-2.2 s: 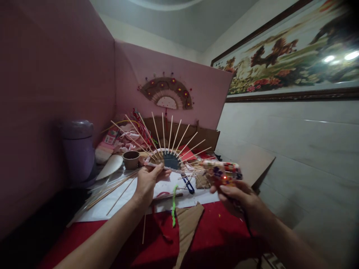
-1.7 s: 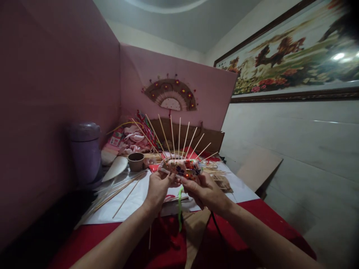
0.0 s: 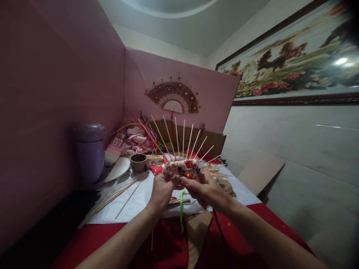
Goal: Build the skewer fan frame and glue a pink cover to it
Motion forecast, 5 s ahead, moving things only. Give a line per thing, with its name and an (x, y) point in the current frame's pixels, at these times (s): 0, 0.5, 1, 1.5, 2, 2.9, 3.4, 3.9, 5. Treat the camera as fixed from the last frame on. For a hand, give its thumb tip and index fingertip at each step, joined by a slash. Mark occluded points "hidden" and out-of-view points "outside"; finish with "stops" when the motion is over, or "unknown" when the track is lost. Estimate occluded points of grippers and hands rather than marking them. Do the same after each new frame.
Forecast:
right hand: (183, 178)/(190, 190) (184, 177)/(191, 191) (181, 179)/(190, 193) (185, 177)/(193, 191) (187, 176)/(196, 189) (184, 180)/(196, 192) stops

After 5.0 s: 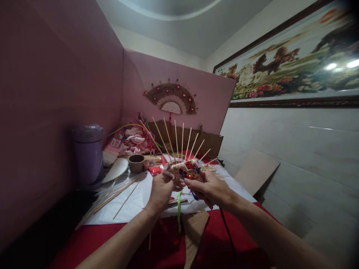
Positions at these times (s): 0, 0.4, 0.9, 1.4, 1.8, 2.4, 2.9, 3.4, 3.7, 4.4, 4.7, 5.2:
skewer fan frame: (181, 157) (180, 157) (180, 161) (179, 164) (175, 159) (175, 156) (183, 150) (195, 152) (193, 154) (192, 154) (190, 157) (186, 159)
floral hot glue gun: (189, 173) (190, 172) (198, 167) (243, 166) (245, 174) (232, 184) (220, 192) stops
bamboo skewer: (126, 200) (126, 200) (126, 200) (126, 200) (126, 200) (126, 200) hidden hidden hidden (159, 163) (149, 158) (144, 160)
left hand: (183, 176)/(180, 177) (183, 175)/(180, 178) (180, 173)/(178, 176) (176, 172)/(174, 175) (171, 168)/(169, 170) (169, 164)/(167, 166) (176, 172)/(174, 171) unknown
right hand: (184, 180)/(195, 191) (184, 177)/(195, 190) (192, 170)/(192, 183) (237, 168)/(232, 170) (240, 175)/(240, 183) (207, 189)/(205, 185) (185, 161)/(185, 162) (196, 161)/(198, 161) (193, 163)/(195, 162) (193, 161)/(192, 162) (190, 164)/(189, 165) (187, 166)/(185, 169)

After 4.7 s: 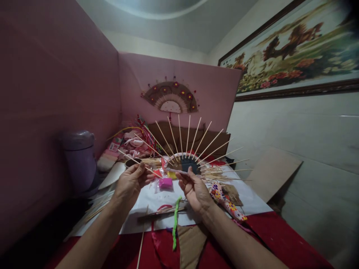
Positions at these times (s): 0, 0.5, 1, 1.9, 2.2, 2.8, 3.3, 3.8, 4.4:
skewer fan frame: (187, 160) (183, 163) (180, 165) (180, 165) stops
bamboo skewer: (139, 164) (133, 167) stops
right hand: (187, 168)/(187, 169) (184, 171)/(182, 174) (181, 173)/(178, 177) (181, 173)/(177, 178) (180, 173)/(177, 178) (179, 174)/(177, 179) stops

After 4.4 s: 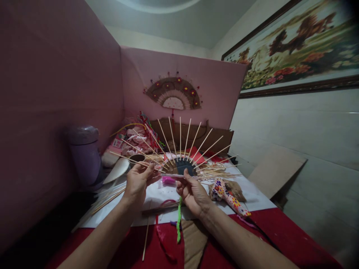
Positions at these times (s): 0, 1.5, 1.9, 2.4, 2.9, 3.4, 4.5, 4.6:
skewer fan frame: (182, 163) (182, 164) (185, 164) (190, 168) stops
bamboo skewer: (139, 163) (139, 163) (141, 163) (148, 166) stops
left hand: (156, 164)/(151, 167) (155, 163)/(150, 167) (159, 164)/(153, 169) (166, 168)/(161, 171) stops
right hand: (182, 172)/(182, 174) (182, 172)/(180, 176) (183, 171)/(181, 176) (177, 175)/(179, 177) (176, 177)/(178, 178) stops

